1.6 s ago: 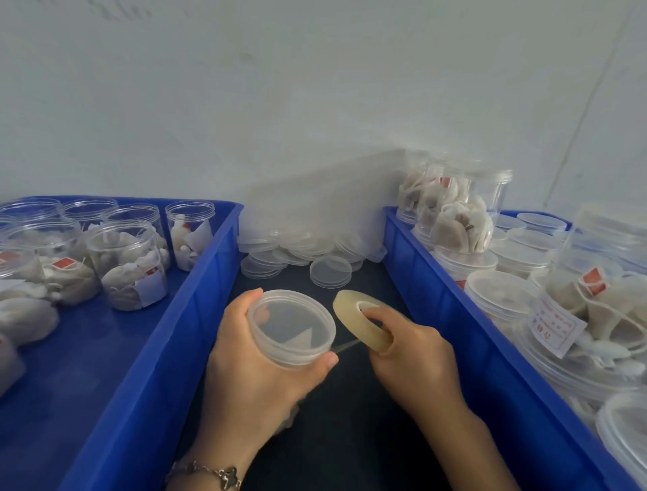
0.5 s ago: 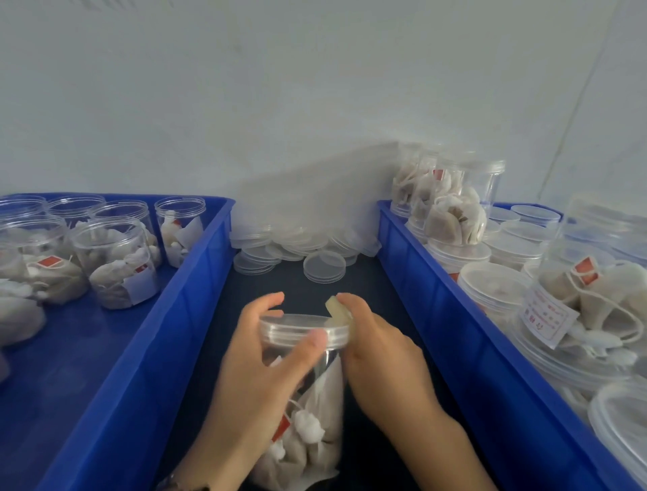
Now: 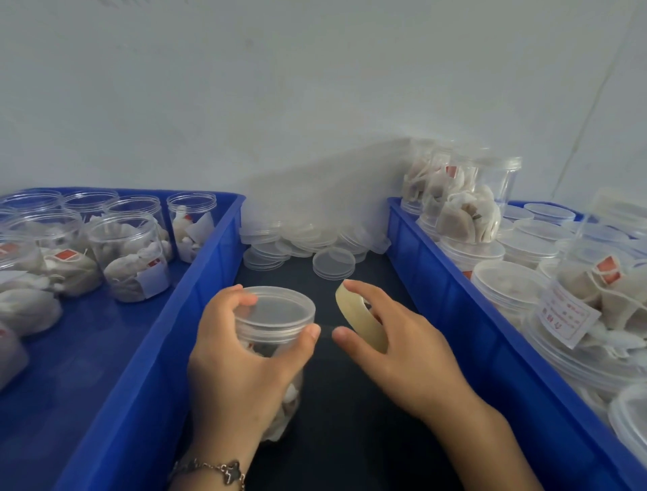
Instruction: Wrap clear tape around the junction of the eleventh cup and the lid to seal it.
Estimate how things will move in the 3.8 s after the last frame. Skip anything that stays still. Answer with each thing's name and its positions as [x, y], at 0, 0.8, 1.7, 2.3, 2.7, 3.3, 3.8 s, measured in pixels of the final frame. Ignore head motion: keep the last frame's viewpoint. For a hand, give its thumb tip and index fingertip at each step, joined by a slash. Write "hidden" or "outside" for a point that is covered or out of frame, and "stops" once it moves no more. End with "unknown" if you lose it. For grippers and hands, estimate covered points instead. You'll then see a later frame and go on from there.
lidded clear cup of tea bags: [271, 359] [285, 353] [288, 343] [293, 356] [295, 357] stops
roll of clear yellowish tape: [362, 318] [358, 297] [338, 287] [357, 316] [351, 334] stops
left hand: [317, 334]/[261, 291] [338, 345]/[270, 312] [337, 334]/[275, 305] [342, 353]/[279, 311] [341, 351]/[278, 307] [341, 352]/[276, 307] [335, 350]/[272, 306]
right hand: [332, 333]/[340, 272] [329, 314]/[336, 267] [330, 280]/[325, 254] [312, 325]/[316, 312] [353, 326]/[332, 317] [349, 324]/[338, 325] [349, 337]/[341, 335]

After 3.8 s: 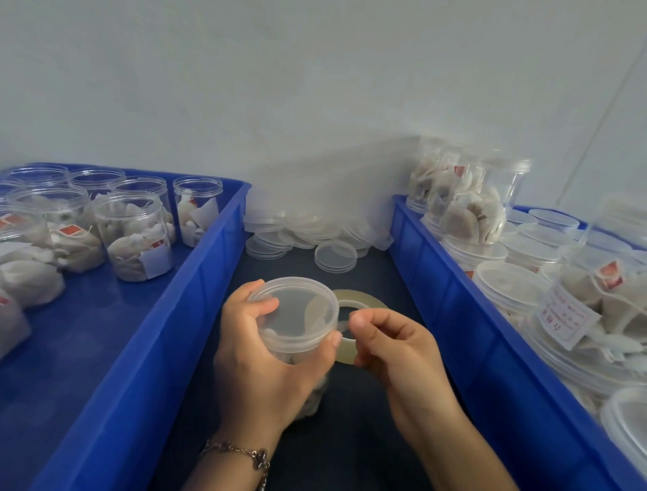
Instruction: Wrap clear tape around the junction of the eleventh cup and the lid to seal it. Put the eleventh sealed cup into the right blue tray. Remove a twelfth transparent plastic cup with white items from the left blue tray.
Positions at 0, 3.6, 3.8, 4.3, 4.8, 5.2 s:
lidded clear cup of tea bags: [295, 346] [528, 242] stops
clear cup of tea bags: [135, 237] [135, 237] [132, 237] [124, 237] [195, 111] [316, 287]
left hand: [336, 337]/[276, 291] [418, 221]/[408, 134] [238, 209]/[205, 168] [127, 251]/[129, 201] [204, 114]/[206, 90] [328, 254]/[325, 246]
right hand: [350, 325]/[342, 323] [276, 328]/[260, 332] [348, 344]/[334, 348] [346, 337]/[335, 346] [352, 338]/[338, 347] [357, 336]/[342, 339]

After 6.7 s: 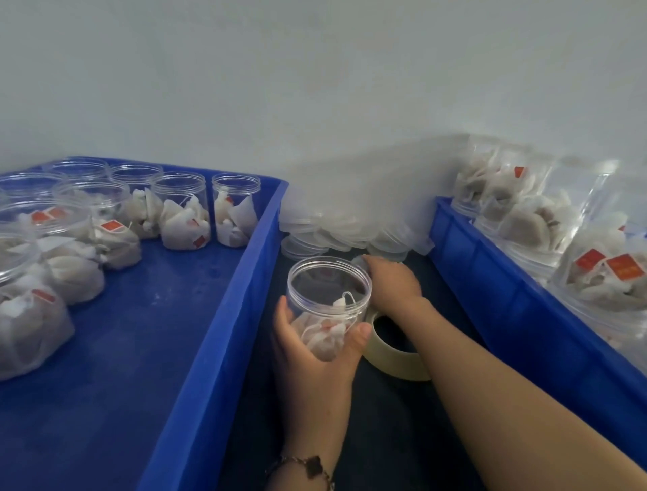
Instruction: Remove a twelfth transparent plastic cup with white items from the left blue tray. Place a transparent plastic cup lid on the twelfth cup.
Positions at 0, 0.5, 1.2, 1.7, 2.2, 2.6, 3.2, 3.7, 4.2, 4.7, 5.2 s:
clear cup of tea bags: [327, 312] [325, 314] [379, 343] [383, 349] [383, 347] [385, 350] [387, 351] [397, 348] [392, 347] stops
clear plastic lid: [368, 267] [366, 232] [386, 297] [390, 301] [393, 299] [393, 303] [395, 306] [396, 303] [399, 302] [396, 303] [393, 304]
left hand: [376, 336]/[287, 285] [376, 334]/[289, 283] [414, 359]/[360, 300] [408, 359]/[364, 314] [422, 371]/[363, 313] [418, 367]/[365, 314] [428, 368]/[364, 313] [439, 366]/[362, 309] [418, 369]/[362, 312] [414, 361]/[363, 320] [414, 372]/[364, 323]
right hand: [360, 269]/[365, 254] [350, 231]/[356, 223] [362, 332]/[378, 292] [354, 328]/[371, 299] [380, 331]/[385, 288] [384, 338]/[388, 291] [392, 324]/[437, 252] [409, 326]/[438, 260] [389, 352]/[415, 277] [365, 339]/[418, 293] [372, 331]/[425, 262]

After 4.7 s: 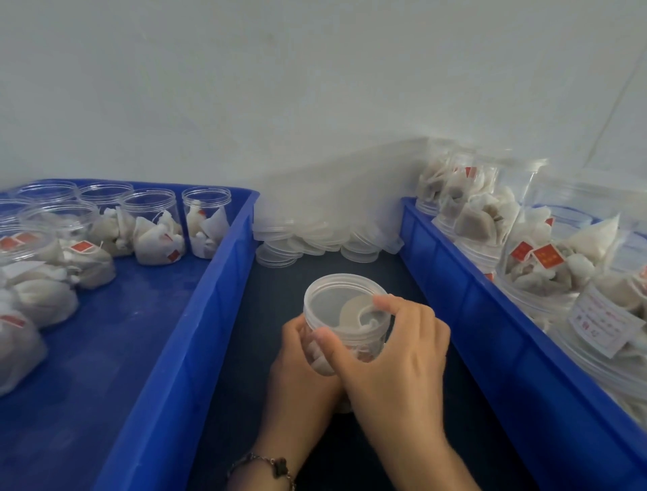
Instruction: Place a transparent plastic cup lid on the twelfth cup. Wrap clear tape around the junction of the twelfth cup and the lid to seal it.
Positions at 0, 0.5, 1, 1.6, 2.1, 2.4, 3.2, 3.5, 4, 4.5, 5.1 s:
roll of clear yellowish tape: [374, 324] [374, 324] [374, 324] [374, 324] [374, 324] [374, 324] [374, 324] [374, 324] [390, 328] [402, 350] [404, 371]
clear cup of tea bags: [343, 344] [344, 346] [344, 347] [342, 347] [340, 349] [341, 349] [341, 352] [338, 344] [325, 326] [324, 320] [324, 320]
clear plastic lid: [347, 303] [348, 304] [347, 304] [344, 303] [345, 304] [343, 310] [342, 310] [343, 308] [327, 289] [326, 281] [326, 281]
left hand: [371, 355]/[324, 321] [369, 365]/[325, 323] [372, 364]/[326, 320] [373, 358]/[321, 319] [361, 333]/[322, 320] [385, 363]/[362, 319] [378, 381]/[330, 312] [386, 372]/[295, 298] [348, 363]/[288, 308] [405, 372]/[393, 328] [365, 359]/[365, 344]
right hand: [315, 338]/[368, 293] [325, 331]/[376, 263] [323, 338]/[372, 256] [302, 349]/[343, 253] [285, 314]/[343, 281] [320, 360]/[300, 266] [288, 310]/[284, 284] [376, 275]/[371, 259] [383, 346]/[371, 316] [417, 318]/[401, 309] [402, 325]/[389, 333]

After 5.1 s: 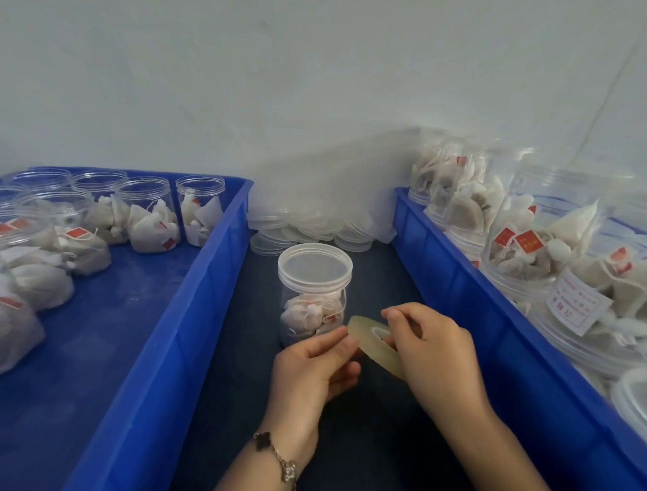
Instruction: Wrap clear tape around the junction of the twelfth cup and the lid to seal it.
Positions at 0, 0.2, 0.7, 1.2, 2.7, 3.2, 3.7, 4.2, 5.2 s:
roll of clear yellowish tape: [386, 348] [383, 347] [387, 345] [384, 342] [402, 368] [381, 336] [404, 360] [389, 361] [399, 290]
left hand: [352, 340]/[353, 326] [352, 338]/[360, 340] [348, 338]/[360, 344] [352, 336]/[363, 340] [341, 339]/[347, 346] [370, 354]/[367, 338] [363, 351]/[365, 349] [353, 336]/[355, 343] [294, 287]/[294, 283]
right hand: [388, 308]/[375, 315] [385, 313]/[374, 322] [391, 310]/[381, 316] [387, 310]/[378, 315] [337, 360]/[333, 361] [359, 324]/[358, 321] [350, 330]/[343, 327] [332, 359]/[367, 260] [368, 321]/[395, 326]

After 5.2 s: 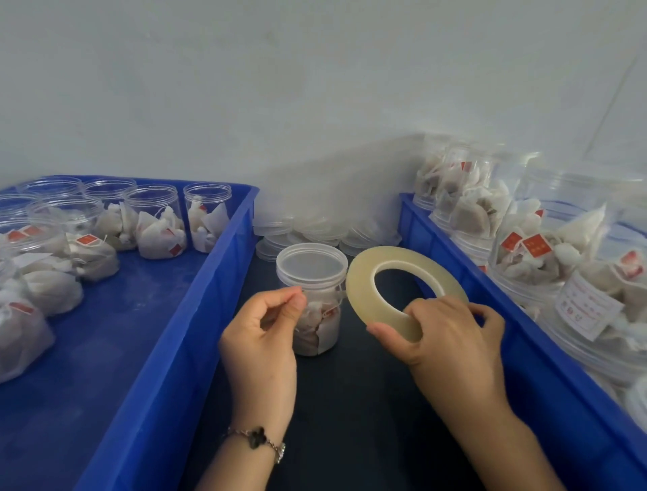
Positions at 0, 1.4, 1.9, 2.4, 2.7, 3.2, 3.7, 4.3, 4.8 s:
clear cup of tea bags: [311, 302] [311, 302] [311, 302] [311, 302] [311, 302] [311, 302] [311, 298] [318, 319] [340, 340]
clear plastic lid: [311, 263] [311, 263] [311, 263] [311, 263] [311, 263] [311, 263] [311, 262] [322, 268] [353, 277]
left hand: [301, 292]/[301, 289] [302, 291]/[300, 288] [299, 290]/[297, 287] [298, 283]/[283, 278] [272, 290]/[262, 294] [302, 304]/[293, 283] [338, 317]/[251, 272] [356, 325]/[298, 287] [362, 343]/[339, 296]
right hand: [376, 326]/[402, 332] [381, 308]/[406, 325] [378, 308]/[401, 326] [375, 309]/[396, 325] [375, 311]/[393, 327] [375, 313]/[391, 328] [374, 311]/[391, 327] [384, 310]/[396, 324] [408, 292]/[409, 328]

